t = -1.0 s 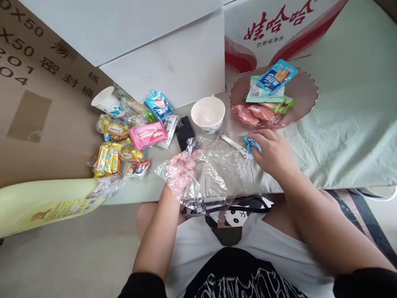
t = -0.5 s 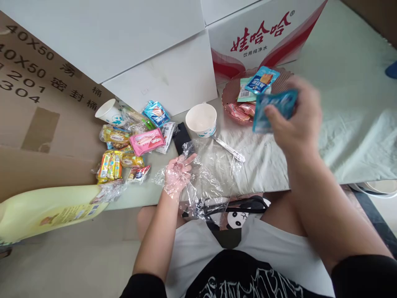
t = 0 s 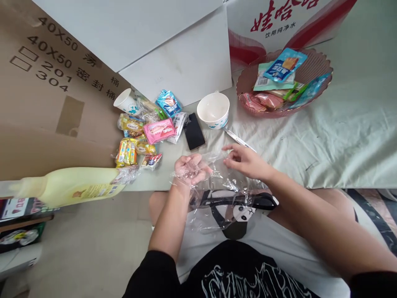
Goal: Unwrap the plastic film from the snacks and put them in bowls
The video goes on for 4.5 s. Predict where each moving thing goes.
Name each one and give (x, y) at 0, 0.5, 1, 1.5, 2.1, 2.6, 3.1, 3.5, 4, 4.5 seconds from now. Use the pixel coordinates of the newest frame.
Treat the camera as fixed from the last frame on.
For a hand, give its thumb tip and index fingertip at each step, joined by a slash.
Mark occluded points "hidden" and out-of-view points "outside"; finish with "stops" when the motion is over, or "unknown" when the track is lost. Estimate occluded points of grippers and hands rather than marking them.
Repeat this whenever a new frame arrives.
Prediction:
clear plastic film: (220, 189) (225, 164) (211, 168) (212, 162) (206, 165) (212, 162) (230, 185) (214, 177) (215, 166) (215, 168)
left hand: (190, 149)/(192, 162) (196, 159)/(195, 162) (176, 162)/(169, 156) (167, 165)/(164, 169) (180, 128)/(193, 128) (211, 158)/(211, 155) (215, 183)/(223, 179) (196, 159)/(206, 167) (209, 158)/(205, 155) (208, 164)/(207, 161)
right hand: (221, 163)/(221, 152) (241, 134)/(243, 135) (242, 144)/(239, 133) (261, 137)/(257, 146) (212, 181)/(221, 184) (216, 163)/(218, 166) (224, 171)/(232, 172) (230, 151)/(224, 143) (219, 158)/(220, 147) (220, 164)/(221, 163)

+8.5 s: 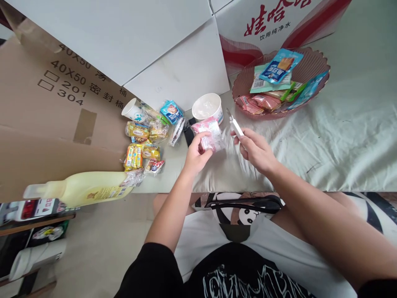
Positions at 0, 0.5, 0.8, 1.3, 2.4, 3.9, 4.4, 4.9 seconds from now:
pink wafer packets: (208, 133) (206, 131) (204, 130) (215, 154) (219, 152) (264, 103) (276, 91) (276, 91)
clear plastic film: (210, 136) (207, 133) (205, 132) (216, 154) (206, 167) (197, 158) (209, 173) (224, 152)
white utility knife: hidden (230, 137) (222, 142) (252, 141) stops
left hand: (211, 149)/(211, 136) (206, 149)/(210, 142) (205, 146)/(203, 140) (221, 157)/(199, 146) (222, 190)/(226, 189) (175, 146)/(174, 146) (197, 144)/(197, 147) (190, 166)/(203, 153)

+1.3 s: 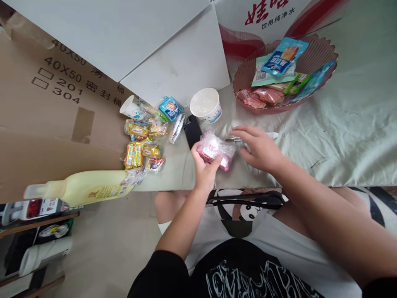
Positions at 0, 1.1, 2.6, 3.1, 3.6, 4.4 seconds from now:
pink wafer packets: (216, 150) (220, 149) (268, 96) (281, 82) stops
clear plastic film: (218, 150) (207, 164) (198, 155) (211, 170) (225, 148) (219, 166)
left hand: (223, 154)/(200, 142) (224, 187)/(228, 186) (175, 142)/(174, 143) (198, 140)/(198, 143) (191, 163)/(204, 150) (186, 166)/(176, 157)
right hand: (242, 147)/(229, 138) (239, 160)/(236, 163) (282, 87)/(272, 82) (233, 193)/(215, 139) (236, 134)/(233, 140) (249, 127)/(254, 118)

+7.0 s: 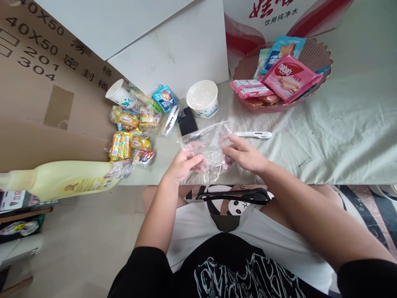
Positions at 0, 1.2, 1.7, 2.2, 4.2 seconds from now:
clear plastic film: (210, 151) hidden (201, 96) stops
white snack packets: (171, 120) hidden (172, 120) (149, 129) (210, 135)
clear plastic film: hidden hidden (172, 120) (150, 128) (210, 136)
white utility knife: (251, 134) (251, 134) (251, 134) (251, 134) (231, 129)
left hand: (203, 154)/(202, 149) (209, 107)/(209, 104) (174, 133)/(170, 128) (148, 135)/(153, 135) (216, 147)/(205, 140)
right hand: (218, 151)/(218, 147) (224, 142)/(222, 139) (227, 141)/(225, 140) (226, 143)/(224, 141) (236, 137)/(239, 145)

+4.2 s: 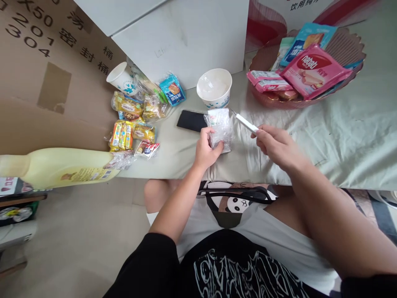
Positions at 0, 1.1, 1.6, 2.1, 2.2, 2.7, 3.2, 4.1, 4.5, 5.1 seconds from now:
white snack packets: (220, 129) (214, 123) (230, 133) (230, 143) (229, 143) (227, 145) (226, 147) (248, 125) (260, 132) (279, 68)
clear plastic film: (220, 130) (213, 122) (234, 134) (229, 140) (227, 139) (226, 144) (225, 144) (216, 120) (175, 125) (214, 154)
white utility knife: (247, 123) (238, 151) (251, 129) (258, 130) stops
left hand: (226, 142)/(214, 134) (221, 136)/(209, 132) (223, 140)/(214, 131) (218, 131)/(215, 122) (209, 125)/(207, 123) (210, 143)/(213, 134) (218, 129)/(215, 138) (190, 99)/(184, 117) (108, 105)/(122, 121) (184, 134)/(180, 145)
right hand: (251, 132)/(253, 141) (244, 164)/(244, 156) (254, 139)/(249, 130) (253, 164)/(243, 167) (254, 164)/(246, 166) (245, 147)/(236, 143) (234, 155)/(231, 151) (254, 123)/(238, 124) (274, 121)/(239, 115) (255, 109)/(270, 76)

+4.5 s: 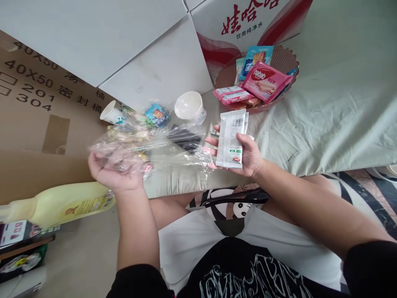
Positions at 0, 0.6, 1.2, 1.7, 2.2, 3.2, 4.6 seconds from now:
white snack packets: (231, 139) (238, 84) (246, 91) stops
clear plastic film: (155, 149) (199, 165) (185, 185) (196, 187) (208, 190) (201, 211) (195, 174)
left hand: (94, 147)/(109, 156) (169, 152)/(168, 163) (153, 181)/(162, 193) (173, 194)/(177, 180) (180, 202)/(181, 188) (181, 190)/(178, 196) (168, 151)/(187, 155)
right hand: (231, 132)/(210, 129) (216, 123)/(222, 96) (208, 175)/(221, 149) (220, 192)/(221, 184) (238, 186)/(238, 181) unknown

